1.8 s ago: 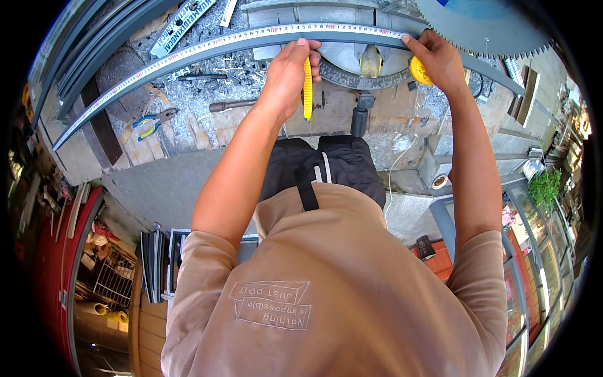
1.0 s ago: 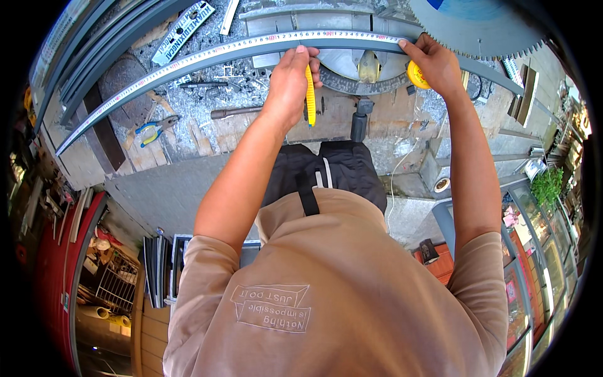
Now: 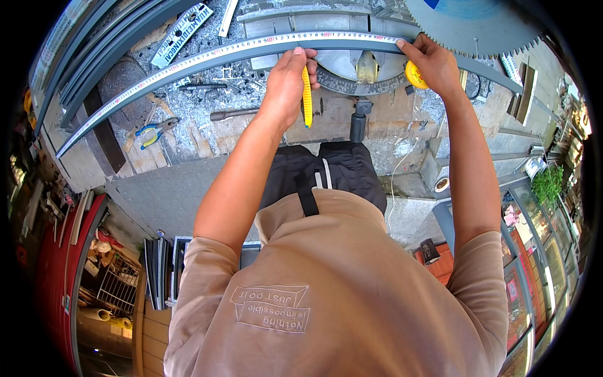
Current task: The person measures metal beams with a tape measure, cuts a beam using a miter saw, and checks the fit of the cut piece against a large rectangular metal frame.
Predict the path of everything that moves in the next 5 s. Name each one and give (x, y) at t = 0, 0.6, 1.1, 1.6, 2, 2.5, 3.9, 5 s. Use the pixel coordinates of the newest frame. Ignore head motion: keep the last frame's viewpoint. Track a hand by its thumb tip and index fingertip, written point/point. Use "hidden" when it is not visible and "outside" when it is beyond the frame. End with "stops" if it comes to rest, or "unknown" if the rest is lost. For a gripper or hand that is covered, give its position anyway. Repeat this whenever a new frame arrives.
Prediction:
yellow utility knife: (307, 96) (307, 96) (307, 96) (307, 96) (305, 97) (306, 99) (278, 126) (282, 117)
long dark gray metal beam: (273, 48) (275, 48) (276, 47) (277, 47) (277, 47) (276, 48) (275, 49) (255, 46)
left hand: (300, 50)/(316, 57) (301, 50)/(315, 57) (301, 50)/(316, 57) (299, 50)/(315, 57) (300, 48)/(315, 55) (300, 48)/(315, 56) (313, 104)/(310, 95) (226, 162)/(225, 153)
right hand: (400, 44)/(414, 58) (399, 44)/(413, 59) (399, 45)/(413, 58) (399, 45)/(413, 58) (399, 45)/(413, 58) (399, 45)/(414, 58) (399, 44)/(417, 58) (392, 38)/(408, 46)

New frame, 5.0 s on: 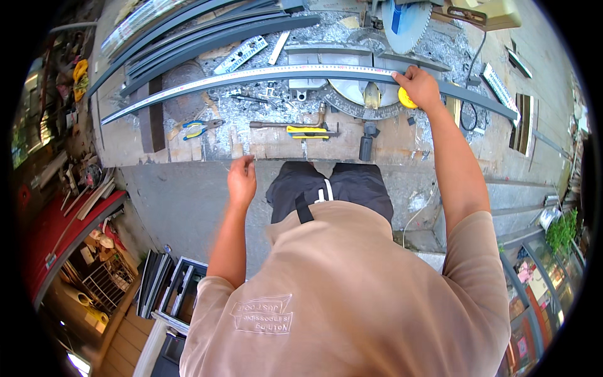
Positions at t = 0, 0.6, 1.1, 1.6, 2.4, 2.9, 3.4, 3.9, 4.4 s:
yellow tape measure: (407, 98) (406, 91) (314, 149) (276, 189) (205, 106) (208, 96) (198, 111) (185, 132) (185, 130)
long dark gray metal beam: (292, 75) (300, 65) (235, 82) (235, 82) (206, 78) (214, 69) (158, 100) stops
left hand: (253, 167)/(253, 159) (272, 239)/(273, 235) (259, 235)/(260, 229) (245, 246)/(247, 242) (194, 214)/(198, 210) (134, 137)/(138, 131) (93, 138)/(98, 127) (92, 140)/(95, 134) (92, 141)/(96, 135)
right hand: (393, 75)/(407, 83) (391, 73)/(404, 76) (292, 137)/(301, 140) (251, 180)/(263, 182) (187, 102)/(190, 85) (196, 89)/(201, 72) (178, 113)/(176, 98) (181, 119)/(181, 96) (182, 117)/(181, 98)

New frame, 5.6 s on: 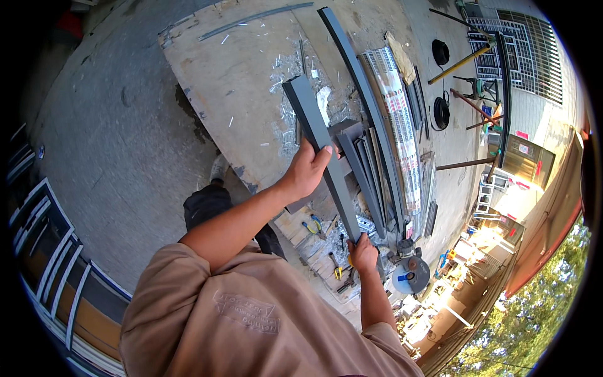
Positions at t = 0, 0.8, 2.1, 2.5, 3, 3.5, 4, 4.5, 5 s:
yellow tape measure: (351, 259) hidden (327, 255) (342, 240) (348, 244) (352, 254) (367, 257) (372, 262) (350, 247)
long dark gray metal beam: (347, 213) (343, 216) (364, 258) (366, 248) (369, 246) (357, 232) (360, 225) (367, 235) (365, 237)
left hand: (328, 149)/(328, 145) (325, 208)/(325, 198) (310, 192)/(320, 185) (329, 197)/(336, 191) (340, 199)/(348, 194) (344, 204)/(348, 201) (356, 209)/(356, 206) (357, 210)/(357, 207) (346, 202)/(352, 199)
right hand: (348, 243)/(361, 241) (343, 230)/(355, 227) (344, 246)/(334, 245) (357, 240)/(346, 236) (361, 241)/(353, 237) (363, 247)/(357, 246) (374, 249)/(367, 245) (374, 252)/(368, 250) (364, 244)/(355, 240)

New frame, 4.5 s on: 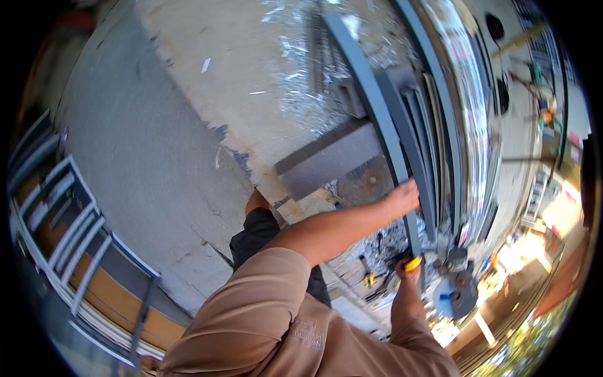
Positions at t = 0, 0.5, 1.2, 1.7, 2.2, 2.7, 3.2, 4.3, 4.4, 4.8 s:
yellow tape measure: (413, 264) (403, 255) (395, 237) (404, 286) (406, 276) (405, 275) (404, 274) (384, 296) (382, 294) (391, 299)
long dark gray metal beam: (412, 231) (405, 232) (403, 242) (404, 247) stops
left hand: (402, 199)/(403, 195) (389, 188)/(397, 183) (400, 225)/(407, 220) (395, 225)/(406, 221) (395, 223)/(408, 217) (401, 244)/(409, 236) (399, 239)/(412, 231) stops
right hand: (417, 252)/(411, 249) (407, 241)/(397, 236) (406, 232)/(392, 228) (406, 268)/(398, 267) (410, 260)/(402, 259) (409, 260)/(401, 258) (408, 259)/(400, 257) (387, 283)/(381, 283) (385, 282)/(380, 282) (389, 286)/(390, 286)

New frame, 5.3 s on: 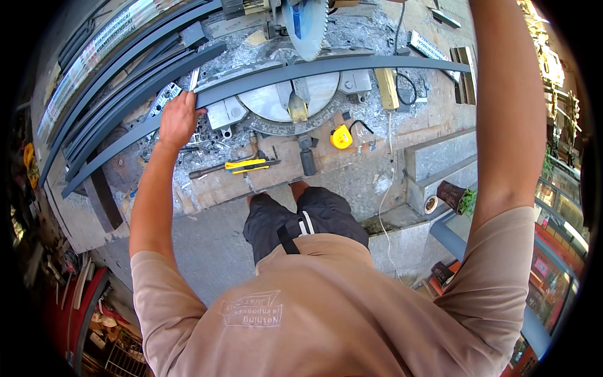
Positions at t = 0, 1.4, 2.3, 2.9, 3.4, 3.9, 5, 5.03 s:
long dark gray metal beam: (256, 80) (244, 83) (241, 85) (242, 84) (243, 84) (242, 84) (175, 109) (175, 108)
miter saw with cream handle: (305, 21) hidden (319, 71) (316, 73) (317, 73) (312, 74) (294, 56) (294, 53)

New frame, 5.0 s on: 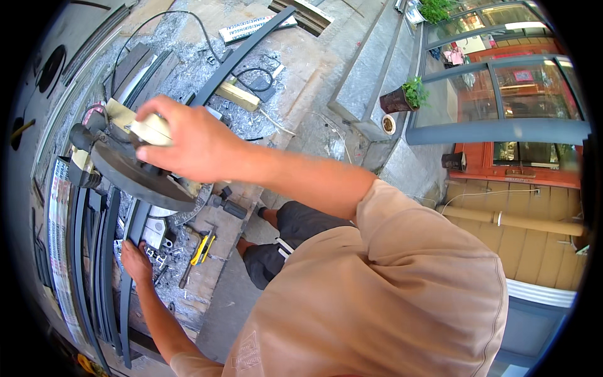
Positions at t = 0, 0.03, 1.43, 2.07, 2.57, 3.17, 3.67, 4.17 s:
yellow tape measure: (238, 174) (238, 174) (242, 166) hidden hidden hidden (204, 374) hidden
long dark gray metal beam: (131, 253) (130, 252) (263, 344) (278, 362) (267, 370) outside outside outside
miter saw with cream handle: (137, 172) (133, 171) (87, 133) stops
left hand: (140, 242)/(132, 246) (140, 242)/(132, 246) (265, 323)/(256, 324) (277, 354)/(272, 359) (275, 367)/(274, 371) outside outside outside
right hand: (147, 155)/(151, 114) (134, 147)/(141, 103) (246, 171)/(236, 151) (295, 228)/(295, 214) (253, 297)/(254, 286) outside (208, 367)/(206, 360) outside

